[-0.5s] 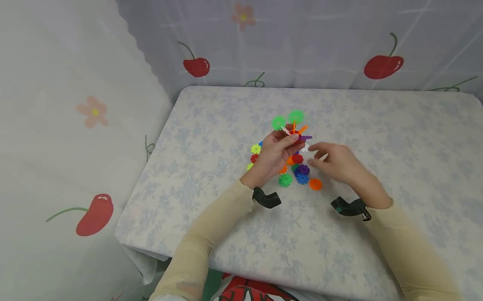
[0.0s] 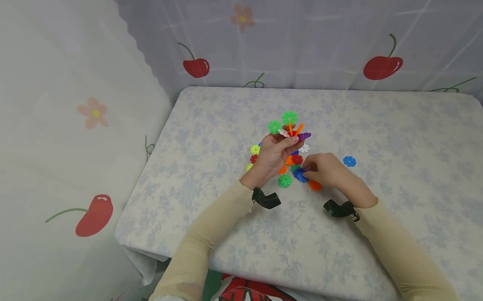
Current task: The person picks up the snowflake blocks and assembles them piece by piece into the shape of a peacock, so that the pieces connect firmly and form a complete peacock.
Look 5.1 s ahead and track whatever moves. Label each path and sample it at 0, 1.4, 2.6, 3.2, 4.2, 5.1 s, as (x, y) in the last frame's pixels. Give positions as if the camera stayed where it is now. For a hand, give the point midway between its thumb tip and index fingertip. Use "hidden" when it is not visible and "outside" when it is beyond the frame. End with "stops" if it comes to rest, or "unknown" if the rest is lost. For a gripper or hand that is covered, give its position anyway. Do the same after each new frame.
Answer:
multicolored snowflake block peacock assembly: (291, 131) (306, 142) (306, 141) (309, 135) stops
purple snowflake block: (303, 171) (325, 139) (324, 138) (332, 130) (342, 126) (335, 131)
left hand: (293, 136) (310, 150) (310, 143) (311, 136) (305, 140) (303, 139)
right hand: (306, 173) (330, 140) (328, 138) (336, 127) (346, 123) (338, 131)

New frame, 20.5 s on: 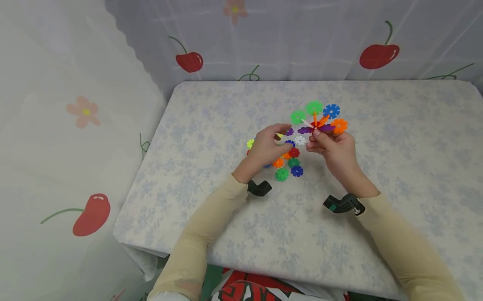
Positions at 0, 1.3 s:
orange snowflake block: (278, 163) (284, 128)

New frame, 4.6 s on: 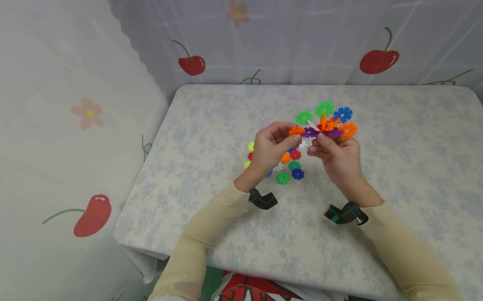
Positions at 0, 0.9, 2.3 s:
multicolored snowflake block peacock assembly: (324, 125) (283, 120) (275, 124)
purple snowflake block: (309, 133) (271, 129) (264, 131)
orange snowflake block: (348, 130) (304, 127) (298, 125)
blue snowflake block: (343, 115) (298, 112) (290, 112)
orange snowflake block: (297, 131) (261, 129) (255, 132)
left hand: (300, 133) (287, 125) (289, 125)

